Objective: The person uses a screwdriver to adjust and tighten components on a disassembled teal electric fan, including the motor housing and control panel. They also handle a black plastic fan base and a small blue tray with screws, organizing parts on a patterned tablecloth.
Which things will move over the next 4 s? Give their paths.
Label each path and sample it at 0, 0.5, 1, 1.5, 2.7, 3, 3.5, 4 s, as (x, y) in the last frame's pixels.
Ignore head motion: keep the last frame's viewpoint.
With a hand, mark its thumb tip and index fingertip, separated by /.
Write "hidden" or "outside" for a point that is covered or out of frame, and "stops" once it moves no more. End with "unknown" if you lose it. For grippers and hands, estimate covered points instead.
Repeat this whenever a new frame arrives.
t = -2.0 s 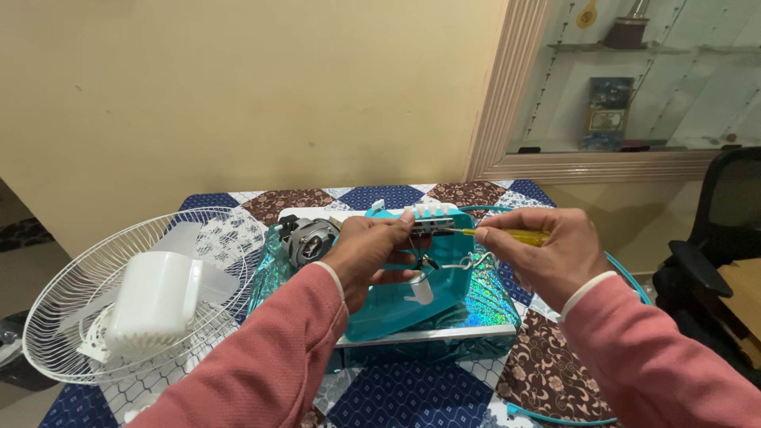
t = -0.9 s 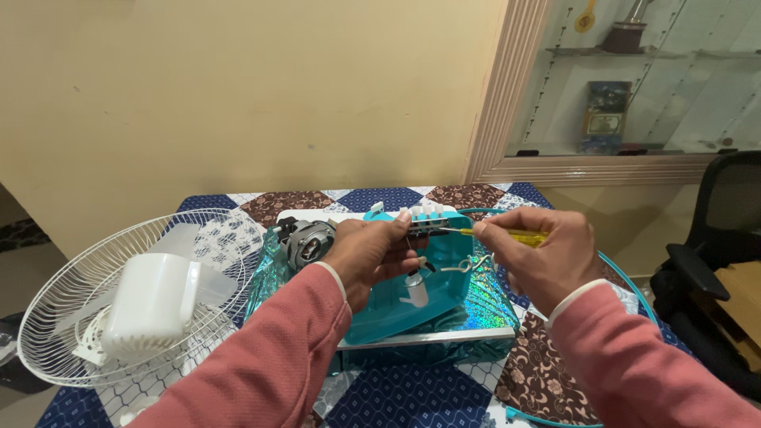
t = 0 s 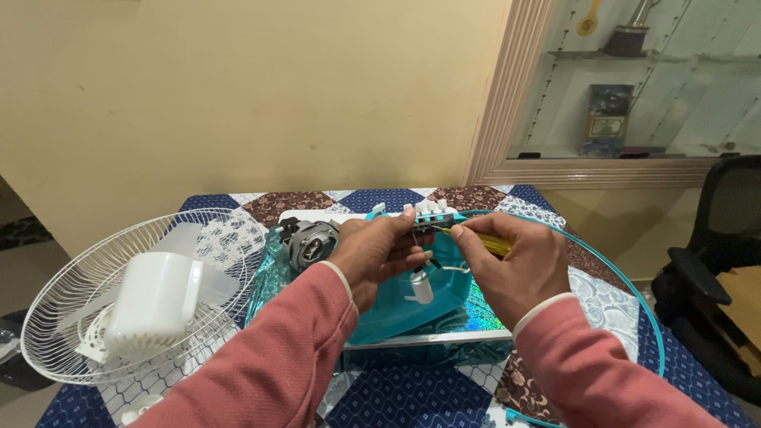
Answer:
yellow-handled screwdriver: (482, 240) (481, 242) (471, 236) (464, 248) (432, 290) (457, 287) (507, 236) (503, 237)
switch assembly with white push buttons: (430, 220) (432, 220) (433, 218) (432, 216) (420, 222) (412, 220) (425, 218) (420, 216)
left hand: (411, 209)/(417, 229) (414, 211)/(416, 233) (416, 211)/(422, 227) (413, 208)/(414, 226) (402, 213)/(407, 229) (396, 212)/(404, 233) (409, 217)/(422, 228) (403, 217)/(421, 226)
right hand: (459, 231)/(466, 229) (458, 232)/(465, 231) (447, 225)/(456, 222) (442, 240)/(448, 236) (415, 295)/(410, 279) (427, 289)/(426, 276) (454, 230)/(457, 223) (453, 235)/(451, 229)

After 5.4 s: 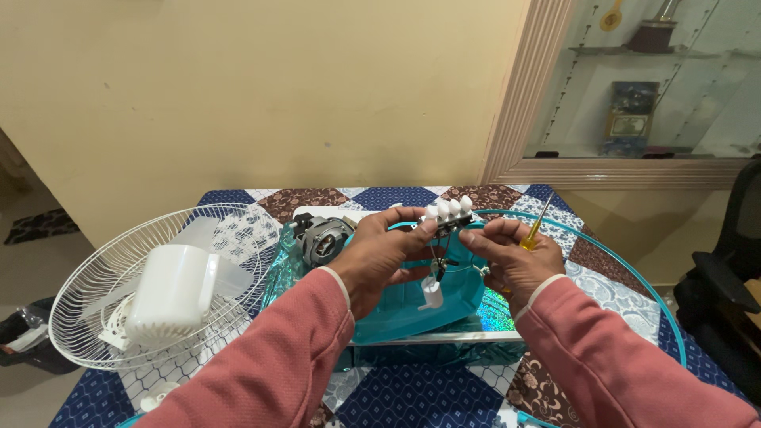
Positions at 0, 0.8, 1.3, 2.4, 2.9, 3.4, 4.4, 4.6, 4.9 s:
yellow-handled screwdriver: (530, 237) (530, 236) (531, 237) (528, 236) (528, 235) (524, 233) (510, 238) (515, 235) (520, 232)
switch assembly with white push buttons: (448, 219) (453, 229) (448, 228) (443, 224) (442, 226) stops
left hand: (436, 224)/(434, 222) (442, 238)/(439, 229) (435, 230)/(434, 230) (421, 214)/(436, 234) (420, 216)/(436, 237) (426, 224)/(434, 246) (424, 225)/(435, 251) (427, 229)/(437, 248) (420, 222)/(436, 248)
right hand: (469, 237)/(487, 231) (470, 241)/(483, 235) (469, 251)/(474, 237) (466, 244)/(483, 233) (464, 243)/(484, 236) (465, 254)/(485, 240) (462, 245)/(464, 237) (464, 247)/(463, 236) (462, 243)/(465, 228)

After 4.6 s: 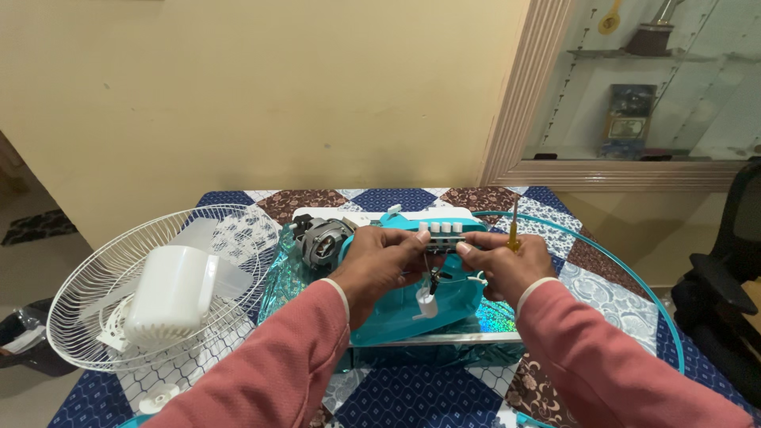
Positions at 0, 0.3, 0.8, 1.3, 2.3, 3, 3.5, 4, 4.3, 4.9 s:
yellow-handled screwdriver: (514, 238) (519, 236) (523, 240) (520, 235) (529, 245) (528, 243) (514, 242) (520, 242) (523, 242) (526, 243)
left hand: (427, 231)/(437, 251) (419, 225)/(436, 251) (412, 223)/(429, 243) (415, 224)/(433, 246) (430, 241)/(434, 241) (425, 231)/(432, 242) (421, 229)/(435, 252) (425, 243)/(435, 252) (428, 247)/(437, 254) (411, 230)/(428, 246)
right hand: (463, 249)/(462, 239) (461, 246)/(464, 231) (464, 249)/(475, 231) (465, 244)/(479, 227) (472, 248)/(484, 236) (469, 244)/(481, 231) (463, 249)/(460, 235) (464, 251)/(467, 240) stops

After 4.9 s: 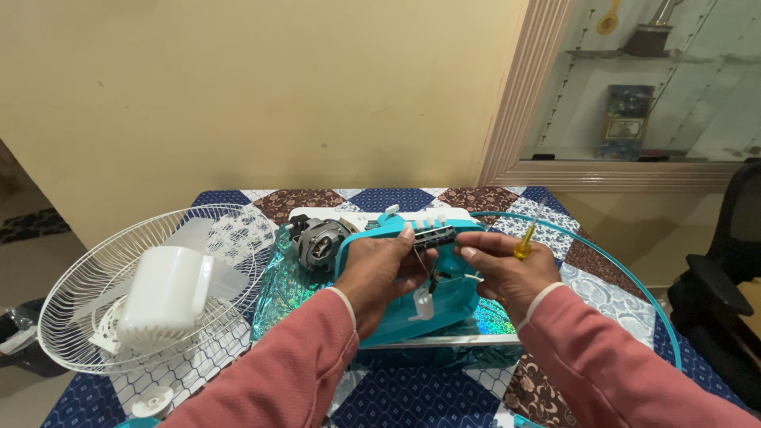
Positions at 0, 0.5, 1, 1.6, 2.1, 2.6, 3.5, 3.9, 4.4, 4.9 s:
yellow-handled screwdriver: (524, 244) (521, 240) (522, 237) (524, 240) (524, 244) (528, 247) (503, 240) (511, 240) (511, 243) (504, 241)
left hand: (410, 231)/(427, 247) (412, 232)/(430, 250) (417, 230)/(428, 253) (423, 237)/(431, 248) (422, 243)/(427, 247) (427, 243)/(429, 243) (432, 263)/(425, 242) (440, 253)/(439, 270) (436, 252)/(435, 273) (439, 246)/(438, 262)
right hand: (465, 253)/(463, 241) (461, 250)/(478, 234) (464, 252)/(480, 233) (464, 252)/(484, 235) (464, 255)/(482, 238) (470, 251)/(479, 236) (456, 254)/(452, 243) (458, 254)/(463, 239) (455, 262)/(464, 249) (466, 241)/(464, 249)

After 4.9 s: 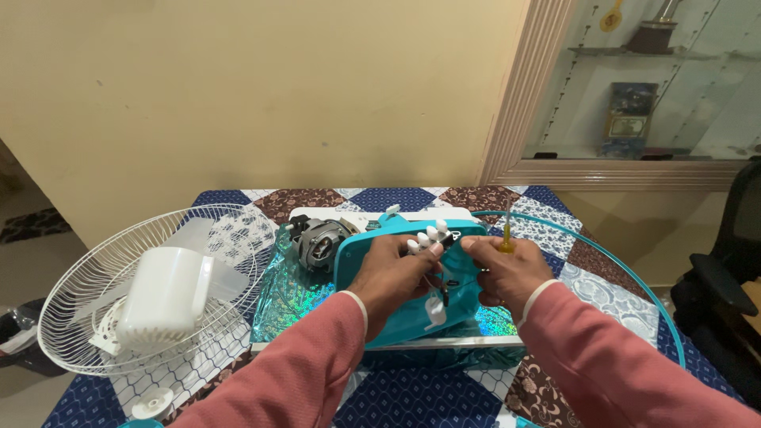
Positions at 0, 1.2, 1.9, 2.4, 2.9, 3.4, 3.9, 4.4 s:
yellow-handled screwdriver: (507, 241) (523, 244) (509, 243) stops
right hand: (469, 241)/(467, 249) (461, 256)/(462, 253) (458, 248)/(460, 250) stops

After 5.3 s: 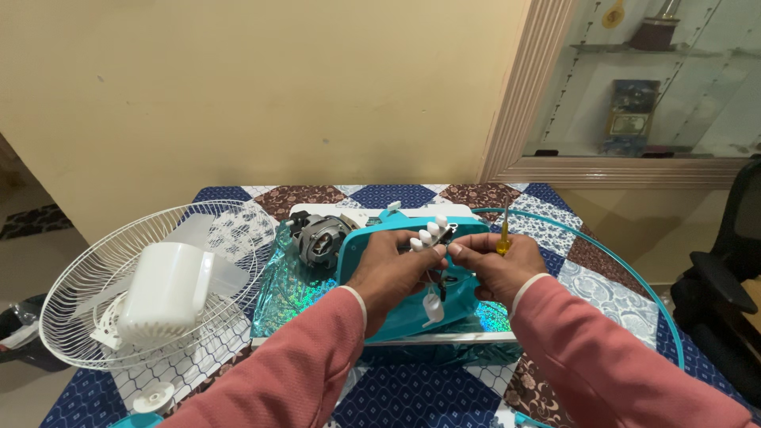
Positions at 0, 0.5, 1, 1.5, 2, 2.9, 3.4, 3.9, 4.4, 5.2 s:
left hand: (442, 250)/(437, 247) (443, 256)/(441, 256) (441, 262)/(439, 255) (440, 264)/(444, 264) (440, 262)/(441, 265) (436, 255)/(433, 272) (432, 246)/(425, 258) (426, 245)/(424, 257) (428, 246)/(424, 249) (429, 266)/(417, 251)
right hand: (453, 247)/(454, 252) (454, 251)/(462, 242) (454, 252)/(456, 253) (459, 255)/(458, 258) (455, 257)/(454, 258) (458, 256)/(459, 254) (457, 252)/(458, 248) (460, 255)/(460, 244) (454, 259)/(451, 251) (452, 271)/(464, 255)

